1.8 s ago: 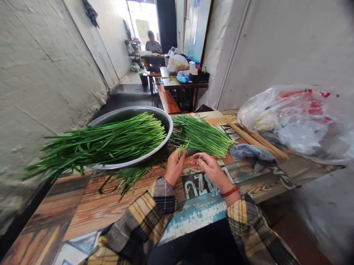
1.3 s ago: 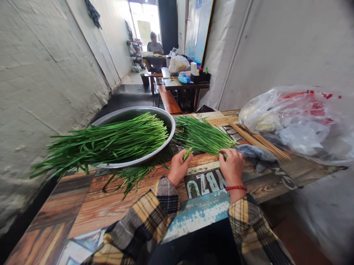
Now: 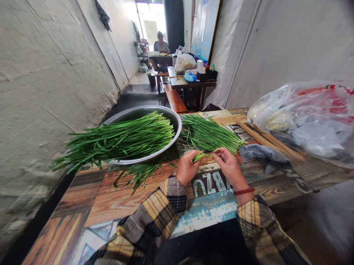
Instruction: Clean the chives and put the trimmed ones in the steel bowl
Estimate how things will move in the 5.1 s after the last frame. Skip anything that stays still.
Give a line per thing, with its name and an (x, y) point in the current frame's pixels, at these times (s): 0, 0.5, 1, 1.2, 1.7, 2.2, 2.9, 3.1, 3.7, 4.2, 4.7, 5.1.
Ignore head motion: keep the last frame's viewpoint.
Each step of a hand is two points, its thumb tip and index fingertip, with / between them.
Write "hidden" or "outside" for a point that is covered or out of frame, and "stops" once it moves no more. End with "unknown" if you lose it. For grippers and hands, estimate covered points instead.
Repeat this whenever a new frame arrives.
left hand: (201, 158)/(203, 156) (203, 159)/(202, 165) (204, 160)/(201, 168) (202, 160)/(198, 168) (201, 155)/(200, 160) (200, 161)/(199, 165) (201, 159)/(200, 165) (201, 160)/(203, 163) (199, 155)/(197, 162) (203, 159)/(202, 163) (200, 161)/(203, 162) (197, 157)/(199, 160)
right hand: (214, 155)/(215, 154) (218, 153)/(215, 151) (205, 161)/(206, 148) (211, 157)/(213, 147) (212, 155)/(214, 148) (212, 158)/(210, 152) (208, 158)/(206, 157) (209, 157)/(207, 157) (217, 153)/(216, 158) (212, 156)/(211, 156) (215, 153)/(214, 153) (221, 151)/(217, 152)

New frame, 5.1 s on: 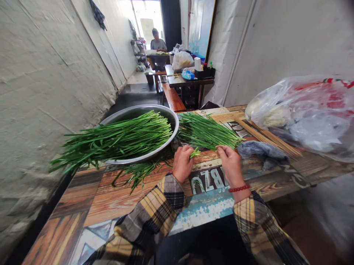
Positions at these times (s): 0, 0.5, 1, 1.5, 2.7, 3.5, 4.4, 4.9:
small bunch of green chives: (193, 154) (186, 150) (188, 150) (189, 152) (200, 162) stops
left hand: (194, 155)/(196, 158) (192, 148)/(193, 154) (193, 149)/(195, 156) (195, 150)/(195, 156) (207, 163)/(203, 169) (208, 165)/(202, 171) (204, 164)/(201, 168) (203, 162)/(203, 165)
right hand: (218, 149)/(214, 149) (208, 154)/(202, 153) (224, 154)/(223, 153) (215, 152)/(211, 152) (222, 164)/(220, 161) (232, 163)/(229, 165) (231, 163)/(231, 165) (219, 164)/(216, 165)

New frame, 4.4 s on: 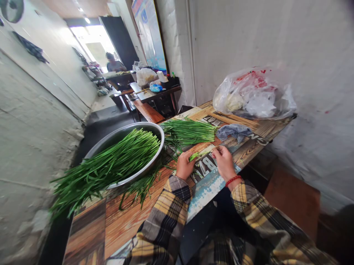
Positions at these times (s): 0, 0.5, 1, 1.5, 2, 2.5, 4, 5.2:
small bunch of green chives: (193, 157) (192, 157) (192, 158) (197, 161) (197, 156) (187, 144) (194, 150) (195, 152)
left hand: (196, 157)/(195, 162) (195, 156)/(195, 158) (195, 157)/(195, 159) (198, 159)/(202, 159) (196, 153)/(199, 154) (194, 142)/(194, 148) (196, 148)/(200, 149) (199, 150)/(198, 157)
right hand: (214, 148)/(215, 150) (206, 152)/(205, 154) (213, 148)/(213, 150) (203, 153)/(202, 157) (213, 147)/(211, 154) (215, 139)/(212, 140) (218, 146)/(214, 146) (208, 145)/(208, 137)

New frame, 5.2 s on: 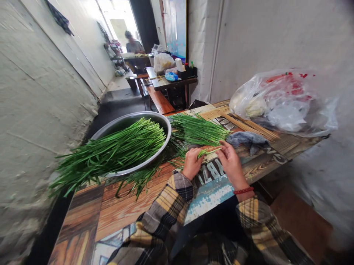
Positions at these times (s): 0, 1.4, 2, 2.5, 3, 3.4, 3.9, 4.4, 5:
small bunch of green chives: (201, 155) (200, 153) (200, 154) (203, 156) (203, 155) (202, 154) (204, 155) (197, 151) (194, 150)
left hand: (205, 154)/(203, 160) (202, 153)/(202, 158) (202, 153)/(203, 158) (206, 155)/(204, 161) (207, 155)/(206, 160) (205, 154)/(204, 159) (206, 156)/(207, 160) (202, 151)/(200, 157) (200, 149)/(202, 152)
right hand: (217, 151)/(218, 142) (220, 157)/(219, 155) (220, 155)/(216, 152) (211, 157)/(209, 156) (212, 154)/(213, 153) (229, 148)/(230, 149) (219, 155)/(217, 154) (227, 149)/(224, 148) (221, 153)/(219, 154)

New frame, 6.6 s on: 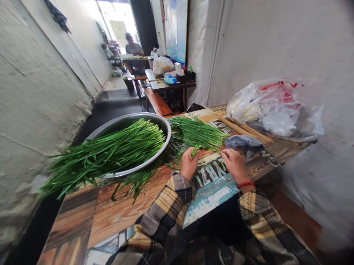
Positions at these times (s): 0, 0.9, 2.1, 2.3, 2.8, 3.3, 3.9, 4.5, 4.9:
small bunch of green chives: (194, 152) (199, 155) (203, 160) (203, 159) (196, 152) (199, 157) (200, 158) stops
left hand: (199, 151)/(199, 156) (201, 156)/(202, 161) (206, 160)/(209, 160) (201, 161)/(205, 163) (196, 154)/(199, 155) (202, 156)/(203, 157) (200, 157)/(200, 162) (199, 158)/(200, 162) (198, 158)/(201, 161)
right hand: (221, 153)/(220, 155) (221, 163)/(222, 168) (214, 160)/(213, 160) (222, 155)/(221, 157) (221, 154)/(220, 154) (220, 154)/(217, 155) (214, 155)/(214, 147) (214, 156)/(213, 153) (214, 153)/(213, 153)

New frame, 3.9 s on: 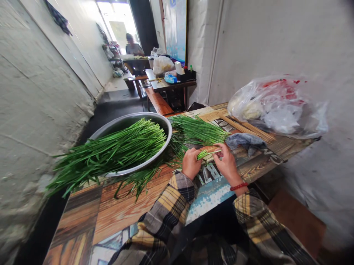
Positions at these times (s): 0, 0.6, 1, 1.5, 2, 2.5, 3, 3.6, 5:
small bunch of green chives: (201, 156) (201, 155) (203, 157) (204, 157) (205, 159) (205, 160) (206, 159) (205, 158) (195, 150)
left hand: (201, 155)/(201, 160) (200, 156)/(201, 160) (199, 157)/(202, 160) (200, 157)/(203, 159) (204, 158)/(205, 162) (203, 158)/(204, 162) (203, 159)/(204, 163) (202, 159)/(204, 162) (198, 150)/(200, 150)
right hand: (215, 153)/(215, 145) (215, 154)/(214, 151) (215, 152)/(214, 152) (223, 148)/(220, 148) (213, 155)/(210, 155) (233, 146)/(229, 151) (221, 151)/(220, 152) (214, 153)/(211, 153) (213, 152)/(212, 152)

